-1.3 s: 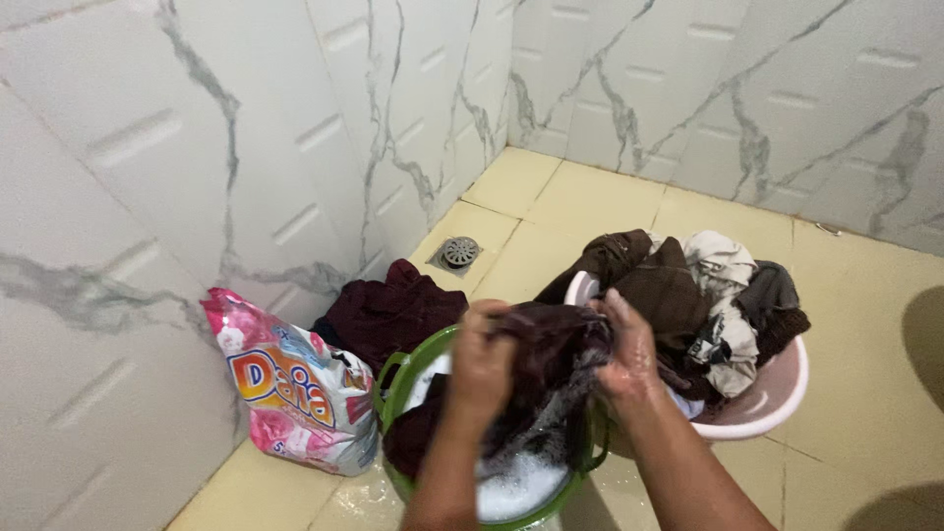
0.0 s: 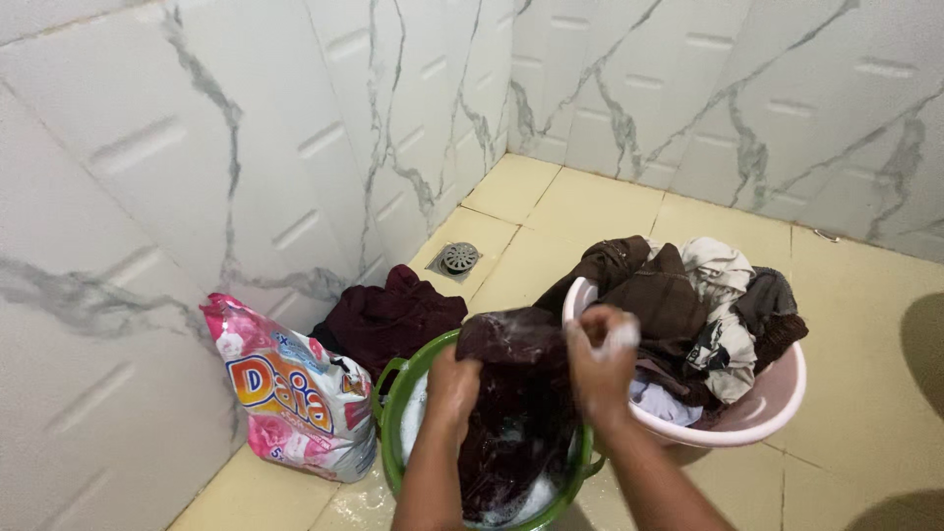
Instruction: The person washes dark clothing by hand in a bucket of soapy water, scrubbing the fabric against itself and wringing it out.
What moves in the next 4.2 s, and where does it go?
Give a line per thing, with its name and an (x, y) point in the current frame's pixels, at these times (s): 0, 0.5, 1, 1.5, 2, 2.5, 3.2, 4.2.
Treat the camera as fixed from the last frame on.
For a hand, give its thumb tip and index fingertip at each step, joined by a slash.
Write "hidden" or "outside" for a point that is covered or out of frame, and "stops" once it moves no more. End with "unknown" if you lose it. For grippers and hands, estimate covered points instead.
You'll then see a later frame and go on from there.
wet dark maroon shirt with a red and white patch: (513, 398) (533, 385) (539, 384) (556, 396) (499, 404) (502, 422) (488, 406) (522, 408)
left hand: (484, 354)/(490, 356) (528, 323)/(542, 304) (521, 375)/(463, 315) (545, 353)/(558, 341) (449, 355)/(442, 346) (521, 355)/(494, 302) (433, 304)/(426, 295) (526, 353)/(531, 376)
right hand: (565, 336)/(574, 330) (525, 387)/(510, 400) (543, 345)/(508, 351) (523, 377)/(505, 381) (532, 321)/(520, 330) (527, 316)/(508, 305) (508, 348)/(514, 360) (526, 361)/(505, 367)

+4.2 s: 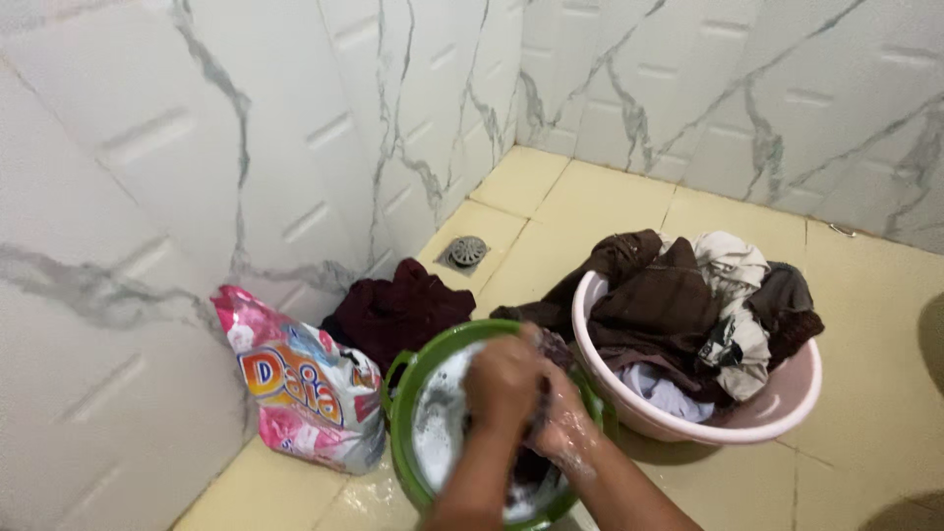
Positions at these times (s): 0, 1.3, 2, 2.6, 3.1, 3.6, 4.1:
wet dark maroon shirt with a red and white patch: (534, 406) (523, 421) (523, 406) (515, 401) (512, 400) (516, 409) (501, 398)
left hand: (538, 351)/(543, 374) (517, 399)/(519, 347) (544, 339)/(532, 338) (546, 353)/(533, 373) (589, 359)/(569, 399) (449, 313)/(465, 334) (445, 297)/(453, 307)
right hand: (538, 358)/(517, 364) (541, 395)/(537, 382) (561, 342)/(528, 357) (554, 345)/(528, 358) (551, 357)/(532, 376) (561, 353)/(557, 362) (539, 382)/(542, 372)

